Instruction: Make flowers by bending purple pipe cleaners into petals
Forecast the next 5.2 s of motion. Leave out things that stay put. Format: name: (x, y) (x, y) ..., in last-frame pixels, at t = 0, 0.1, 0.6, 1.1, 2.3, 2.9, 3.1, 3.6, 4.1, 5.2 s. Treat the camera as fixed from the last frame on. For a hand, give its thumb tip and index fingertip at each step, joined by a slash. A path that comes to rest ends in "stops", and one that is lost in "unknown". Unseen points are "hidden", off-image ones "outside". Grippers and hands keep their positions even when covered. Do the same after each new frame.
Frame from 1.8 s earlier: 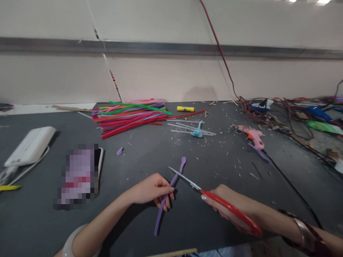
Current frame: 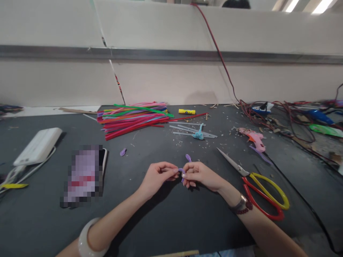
short purple pipe cleaner: (181, 173) (178, 176) (175, 180) (175, 180) (180, 172) (180, 177) (180, 177) (180, 177) (179, 175) (176, 182)
left hand: (179, 171)/(178, 170) (180, 172)/(179, 171) (180, 173)/(182, 173) (181, 176)/(183, 174) (181, 176)/(183, 171) (184, 180)/(187, 177) (185, 182)/(187, 177) (184, 181)/(186, 178) (182, 179)/(184, 175) (180, 173)/(182, 174)
right hand: (183, 177)/(184, 177) (182, 178)/(183, 177) (183, 175)/(185, 174) (181, 176)/(184, 176) (183, 168)/(183, 168) (184, 176)/(181, 171) (184, 176)/(181, 172) (185, 178)/(182, 173) (185, 173)/(182, 170) (185, 172)/(183, 168)

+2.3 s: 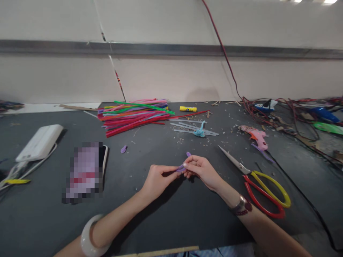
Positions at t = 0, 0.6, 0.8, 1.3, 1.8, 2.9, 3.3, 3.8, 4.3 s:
short purple pipe cleaner: (181, 169) (180, 174) (180, 174) (180, 174) (179, 172) (177, 179) (177, 178) (184, 181) (185, 181)
left hand: (182, 174)/(184, 169) (185, 178)/(187, 174) (185, 179)/(188, 174) (184, 179)/(187, 176) (182, 177)/(185, 172) (180, 170)/(182, 172) (181, 170)/(182, 170) (183, 173)/(186, 174) (185, 174)/(187, 177)
right hand: (184, 165)/(184, 166) (185, 173)/(181, 168) (185, 174)/(181, 169) (185, 175)/(182, 171) (185, 171)/(183, 168) (185, 170)/(184, 166) (185, 167)/(184, 165) stops

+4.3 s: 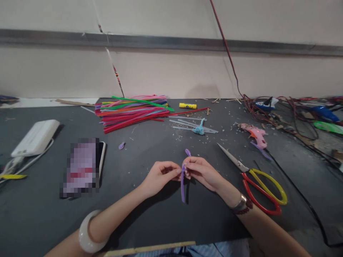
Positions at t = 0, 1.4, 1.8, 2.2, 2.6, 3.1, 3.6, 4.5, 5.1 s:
short purple pipe cleaner: (183, 178) (182, 170) (183, 169) (183, 168) (175, 178) (177, 188) (182, 185) stops
left hand: (183, 171)/(185, 174) (182, 171)/(182, 180) (182, 176)/(185, 172) (180, 174)/(184, 176) (180, 173)/(180, 177) (180, 182)/(183, 187) (183, 171)/(188, 177) (185, 175)/(190, 175) (185, 178)/(186, 185)
right hand: (185, 165)/(184, 168) (184, 163)/(183, 167) (185, 163)/(185, 167) (184, 163)/(184, 167) (185, 166)/(183, 169) (187, 175)/(185, 178) (188, 167)/(187, 172) (185, 164)/(184, 168) (183, 165)/(186, 170)

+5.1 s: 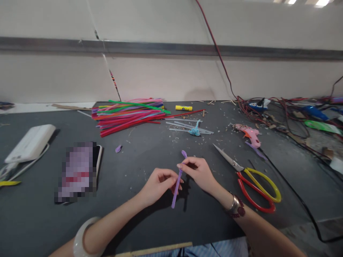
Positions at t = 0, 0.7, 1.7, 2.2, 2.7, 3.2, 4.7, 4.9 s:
short purple pipe cleaner: (177, 183) (173, 174) (177, 177) (178, 170) (175, 163) (175, 165) (176, 170) (178, 169)
left hand: (180, 179)/(182, 185) (175, 176)/(179, 174) (176, 177)/(180, 173) (176, 174)/(178, 173) (176, 171)/(174, 165) (177, 170)/(178, 169) stops
right hand: (179, 166)/(182, 171) (179, 167)/(179, 170) (178, 172)/(176, 172) (176, 174)/(175, 178) (175, 174)/(174, 180) (186, 168)/(175, 162) (181, 168)/(175, 168) (182, 168)/(175, 166)

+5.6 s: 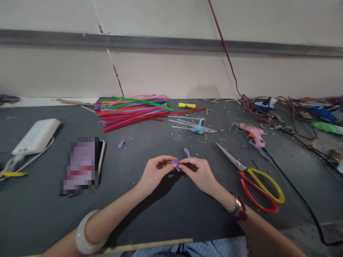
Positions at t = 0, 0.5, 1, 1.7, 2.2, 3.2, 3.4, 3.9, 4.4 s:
left hand: (177, 166)/(177, 161) (175, 164)/(175, 160) (176, 164)/(175, 161) (175, 164)/(176, 162) (175, 164)/(176, 163) (172, 161)/(174, 153) (175, 164)/(177, 158) (175, 164)/(176, 161) (173, 164)/(175, 162)
right hand: (181, 166)/(177, 165) (180, 170)/(175, 167) (180, 168)/(176, 170) (179, 170)/(177, 173) (179, 171)/(177, 176) (180, 168)/(178, 171) (181, 168)/(177, 170) (180, 169)/(177, 173) (180, 169)/(176, 172)

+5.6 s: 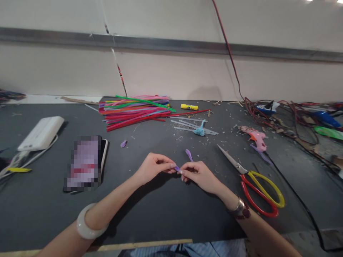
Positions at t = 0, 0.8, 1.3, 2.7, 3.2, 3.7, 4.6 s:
short purple pipe cleaner: (177, 169) (188, 154) stops
long purple pipe cleaner: hidden hidden hidden hidden hidden (102, 179) (157, 202)
left hand: (175, 165)/(177, 165) (171, 158)/(172, 159) (168, 156)/(170, 157) unknown
right hand: (180, 172)/(180, 176) (192, 159)/(190, 162) (191, 158)/(196, 161) (193, 156)/(196, 162) (193, 156)/(196, 163) (208, 155)/(205, 146) (188, 162)/(185, 161)

